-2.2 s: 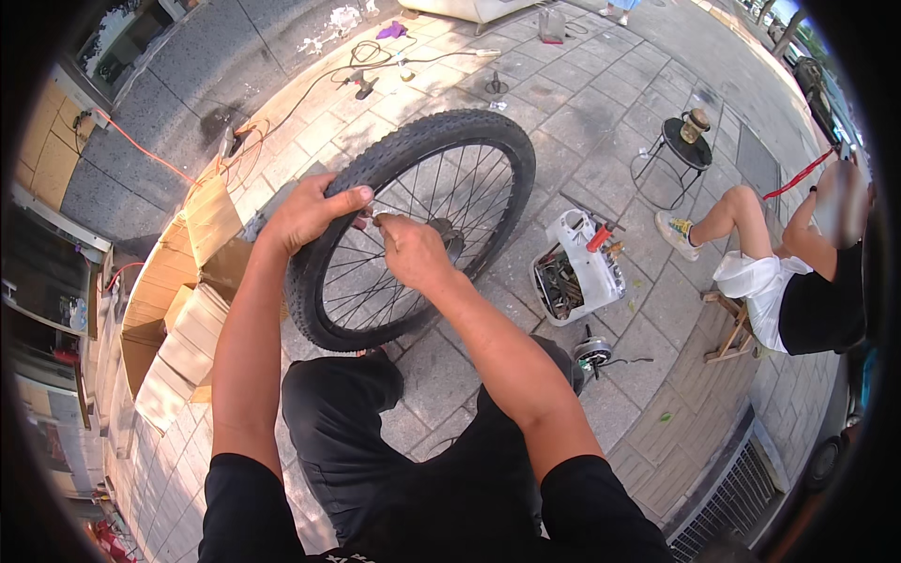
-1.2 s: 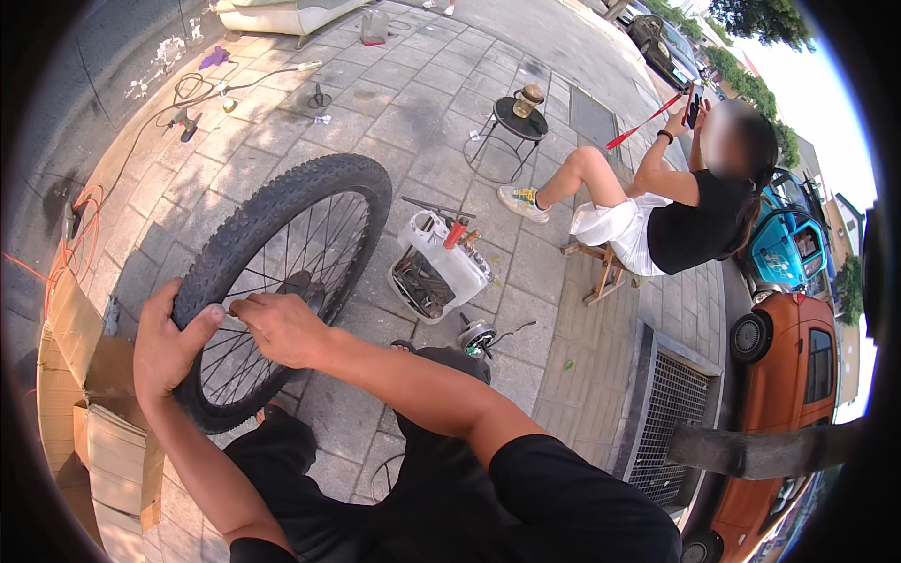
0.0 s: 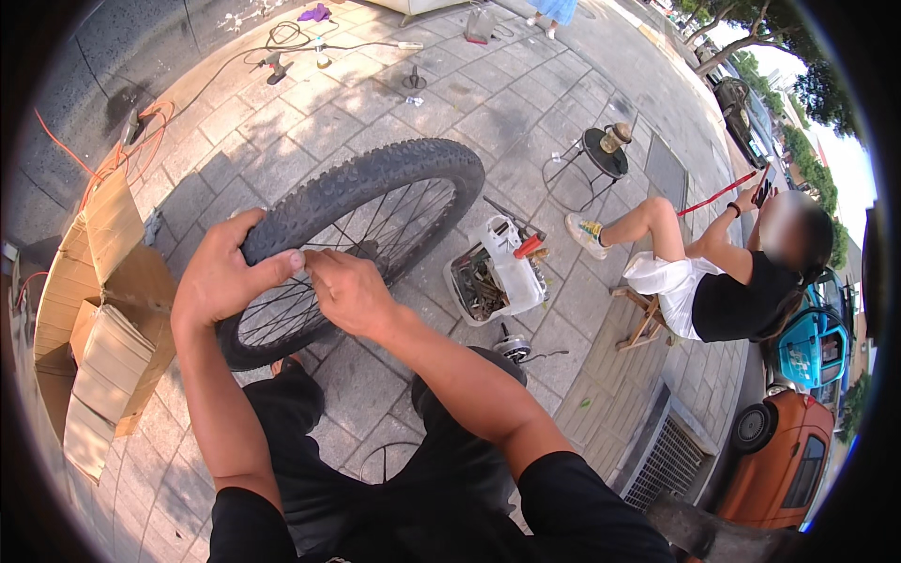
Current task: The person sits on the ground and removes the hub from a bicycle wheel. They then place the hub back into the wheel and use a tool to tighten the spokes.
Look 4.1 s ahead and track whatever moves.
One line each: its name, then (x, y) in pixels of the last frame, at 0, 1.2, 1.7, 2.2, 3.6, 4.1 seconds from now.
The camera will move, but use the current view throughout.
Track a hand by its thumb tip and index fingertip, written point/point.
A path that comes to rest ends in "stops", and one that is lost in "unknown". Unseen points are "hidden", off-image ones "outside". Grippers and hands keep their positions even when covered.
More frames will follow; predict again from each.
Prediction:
left hand: (295, 264)/(271, 230) (293, 269)/(268, 231) (292, 270)/(268, 232) (287, 270)/(270, 234) (287, 269)/(273, 220) (295, 288)/(258, 218)

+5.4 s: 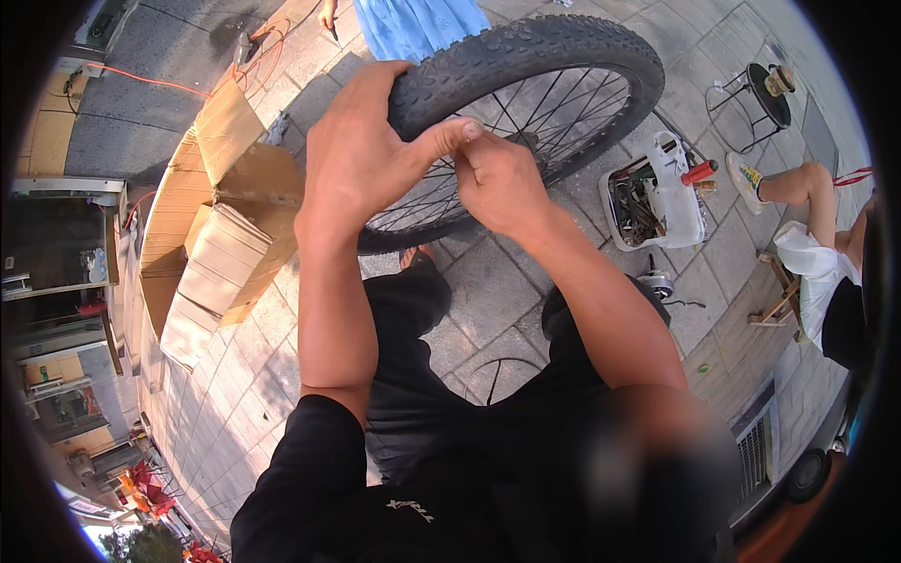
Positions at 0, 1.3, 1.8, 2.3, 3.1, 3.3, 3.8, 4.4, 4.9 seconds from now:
bicycle wheel with knobby black tire: (504, 134) (508, 135) (514, 133) (531, 140) stops
left hand: (467, 130)/(395, 72) (452, 124)/(409, 85) (460, 130)/(410, 84) (464, 133)/(402, 86) (452, 123)/(403, 88) stops

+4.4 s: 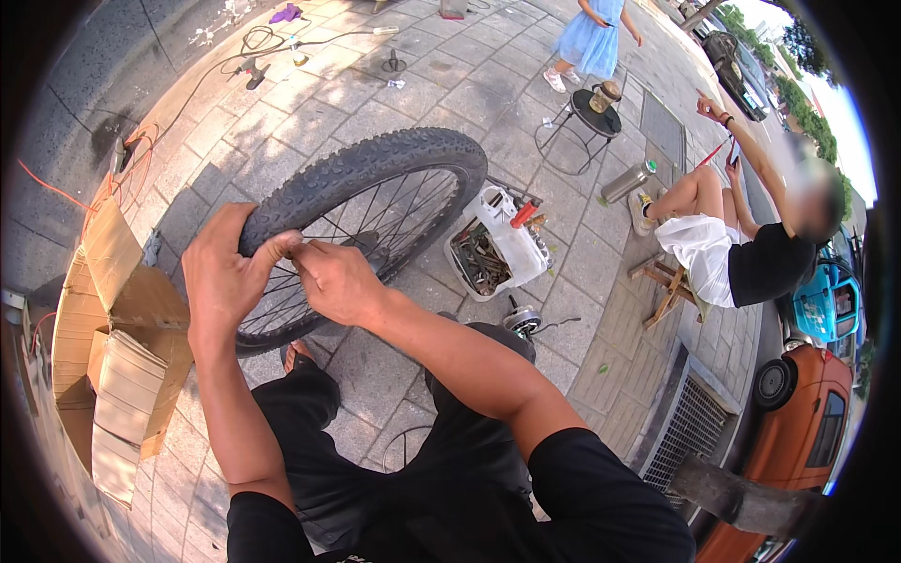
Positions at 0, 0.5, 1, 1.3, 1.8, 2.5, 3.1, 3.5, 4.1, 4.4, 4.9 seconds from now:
bicycle wheel with knobby black tire: (358, 239) (358, 240) (355, 239) (349, 238) (356, 241) (356, 240) (340, 242) (327, 244) (350, 201) stops
thin bent metal tool: hidden hidden hidden hidden hidden (290, 254) (341, 257) (522, 148) hidden hidden hidden
small black stick-shaped tool: (444, 15) (444, 15) (444, 15) (444, 15) (444, 15) (444, 15) (444, 15) (444, 15) (444, 15) (444, 15) (445, 36)

